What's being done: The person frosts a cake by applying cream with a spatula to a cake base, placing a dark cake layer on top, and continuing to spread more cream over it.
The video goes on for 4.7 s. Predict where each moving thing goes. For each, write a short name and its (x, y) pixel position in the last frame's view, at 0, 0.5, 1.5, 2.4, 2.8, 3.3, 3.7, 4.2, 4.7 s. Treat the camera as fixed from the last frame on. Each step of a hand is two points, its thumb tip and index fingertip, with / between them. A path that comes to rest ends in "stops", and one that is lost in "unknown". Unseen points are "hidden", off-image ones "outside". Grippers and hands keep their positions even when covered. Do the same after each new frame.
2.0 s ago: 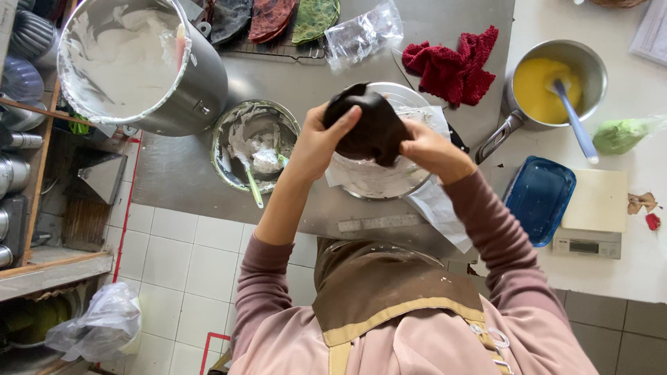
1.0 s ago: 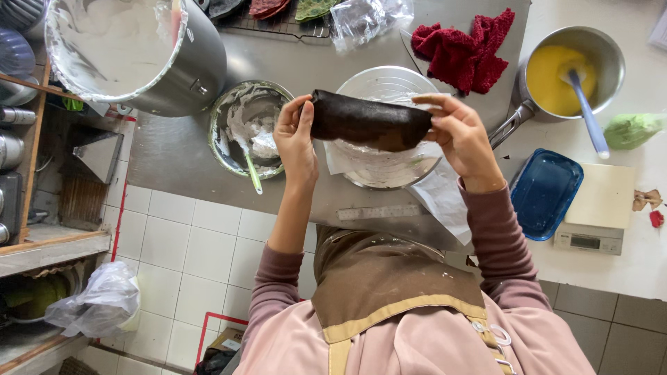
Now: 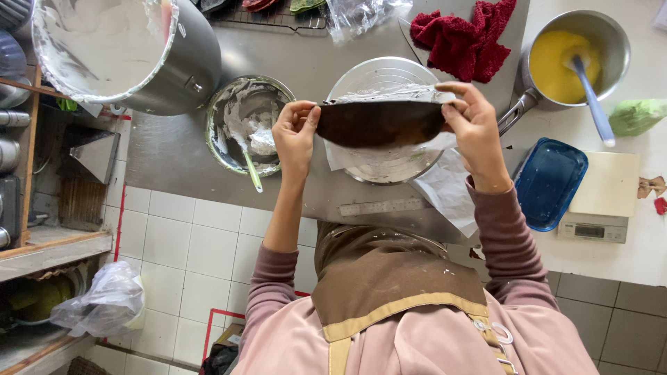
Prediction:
dark half-round crepe layer: (379, 123) (378, 123) (380, 120) (373, 121) (372, 114) stops
left hand: (317, 108)/(314, 106) (323, 105)/(317, 101) (330, 105)/(321, 100) (314, 112)/(312, 109) (378, 143)/(353, 112) (377, 150)/(363, 115) (379, 149)/(349, 117) (380, 142)/(349, 112) (377, 141)/(361, 109)
right hand: (443, 107)/(438, 87) (436, 105)/(429, 91) (432, 90)/(441, 81) (405, 114)/(397, 95) (381, 132)/(380, 100) (376, 134)/(371, 105) (374, 134)/(375, 101) (375, 134)/(373, 102) (384, 126)/(382, 95)

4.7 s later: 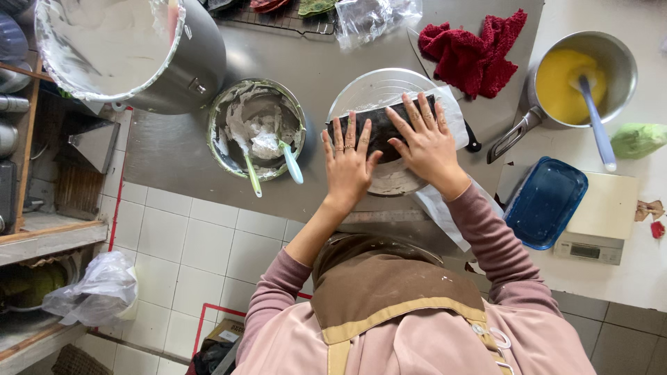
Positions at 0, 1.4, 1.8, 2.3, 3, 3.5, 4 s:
green-handled spatula: (250, 169) (250, 169) (244, 150) (259, 147) (235, 172) (267, 176) (265, 169)
small steel bowl of cream: (256, 129) (256, 129) (255, 128) (247, 136) (218, 147) (215, 148) (213, 150)
left hand: (382, 155)/(367, 121) (218, 191)/(216, 186) (237, 174)/(245, 169) (219, 173)/(228, 170) (218, 193)/(223, 192) (207, 189)/(212, 193) (201, 191)/(206, 195)
right hand: (390, 140)/(389, 109) (292, 200)/(280, 178) (261, 179)/(255, 167) (273, 170)/(269, 161) (252, 180)/(251, 182) (279, 184)/(280, 180) (283, 173)/(280, 170)

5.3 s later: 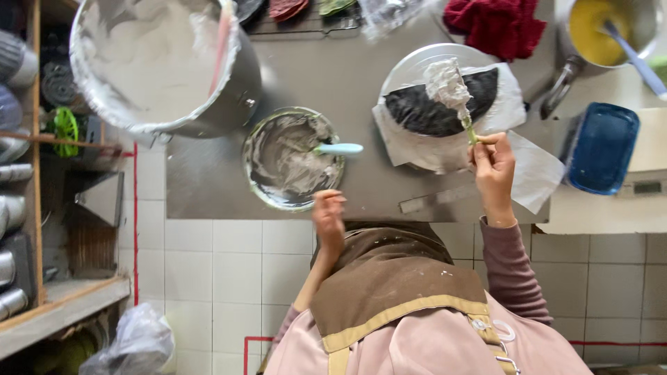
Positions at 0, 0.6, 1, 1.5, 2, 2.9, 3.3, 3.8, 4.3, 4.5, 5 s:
green-handled spatula: (466, 121) (382, 151) (320, 185) stops
light blue-handled offset spatula: (321, 149) (321, 149) (318, 151) (315, 148) (468, 128) (475, 139) (481, 143) (471, 155) (500, 123) (471, 151) (486, 141)
left hand: (329, 199)/(336, 195) (374, 194)/(379, 188) (348, 207)/(348, 196) (384, 201)/(388, 195) (388, 167)/(379, 138) (381, 167)/(401, 156) (379, 166)/(402, 157) (378, 167)/(402, 156) (373, 167)/(389, 149) (373, 165)/(389, 148) (381, 166)/(394, 153)
right hand: (473, 143)/(473, 143) (413, 167)/(411, 165) (342, 161)/(331, 152) (344, 153)/(340, 138) (472, 153)/(471, 149) (490, 144)/(496, 142) (501, 144)/(508, 143) (494, 157)/(501, 161) (519, 124)/(530, 128) (488, 157)/(495, 157) (500, 150)/(509, 148)

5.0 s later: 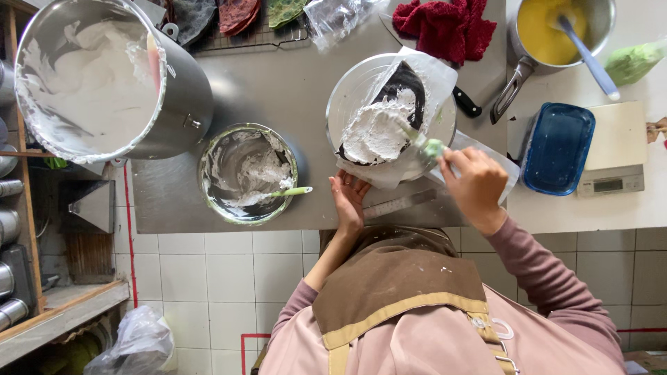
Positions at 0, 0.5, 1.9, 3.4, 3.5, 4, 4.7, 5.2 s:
light blue-handled offset spatula: (432, 148) (402, 173) (440, 113) (449, 124) (437, 140) (419, 168) (441, 148) (447, 134)
right hand: (439, 159)/(447, 158) (414, 179)/(421, 179) (447, 122)/(458, 122) (454, 137)/(464, 138) (450, 139)/(460, 144) (432, 175)/(438, 173) (454, 152)/(465, 148) (451, 147)/(461, 147)

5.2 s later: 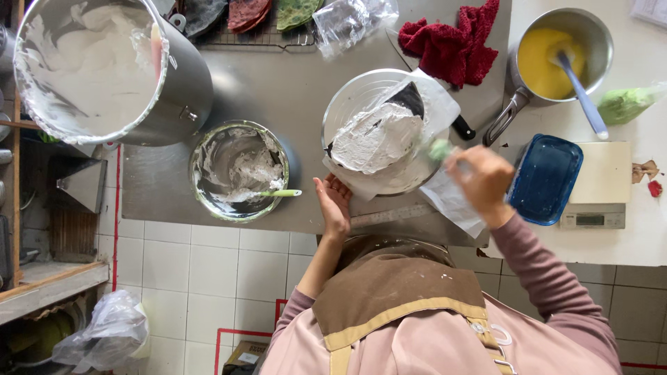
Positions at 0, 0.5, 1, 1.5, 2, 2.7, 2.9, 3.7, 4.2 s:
light blue-handled offset spatula: (440, 150) (416, 145) (432, 113) (445, 99) (446, 100) (444, 129) (455, 120) (436, 157) (413, 181)
left hand: (313, 181)/(339, 169) (319, 185)/(351, 180) (317, 180)/(348, 173) (315, 180)/(346, 170) (313, 183)/(341, 167) (303, 184)/(332, 164) (302, 182)/(331, 163) (323, 187)/(349, 173) (330, 193)/(362, 182)
right hand: (442, 163)/(452, 165) (428, 153)/(435, 148) (438, 124)/(449, 119) (451, 107)/(462, 101) (451, 106)/(463, 100) (452, 132)/(463, 128) (459, 127)/(472, 125) (442, 162)/(453, 162) (421, 180)/(432, 178)

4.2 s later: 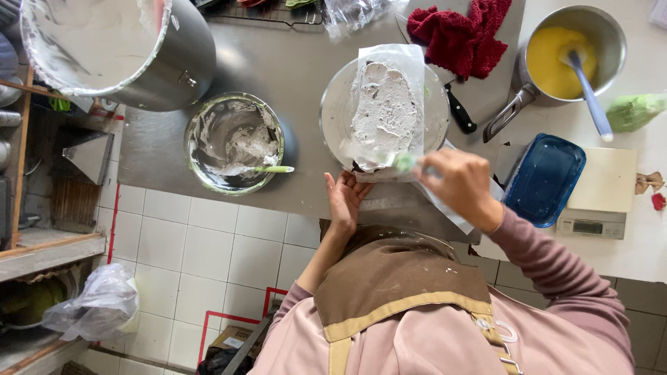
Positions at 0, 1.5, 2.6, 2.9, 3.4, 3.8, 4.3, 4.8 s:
light blue-handled offset spatula: (406, 164) (421, 99) (237, 119) stops
small steel bowl of cream: (235, 144) (235, 144) (248, 144) (246, 150) (254, 166) stops
round metal turntable with cake: (385, 117) (378, 110) (375, 101) stops
left hand: (324, 174)/(359, 167) (310, 164)/(339, 151) (213, 180)/(214, 175) (195, 160)/(195, 155) (195, 165)/(195, 161) (197, 166)/(195, 162) stops
right hand: (416, 165)/(428, 165) (436, 98)/(446, 102) (260, 60)/(262, 59) outside outside outside outside outside

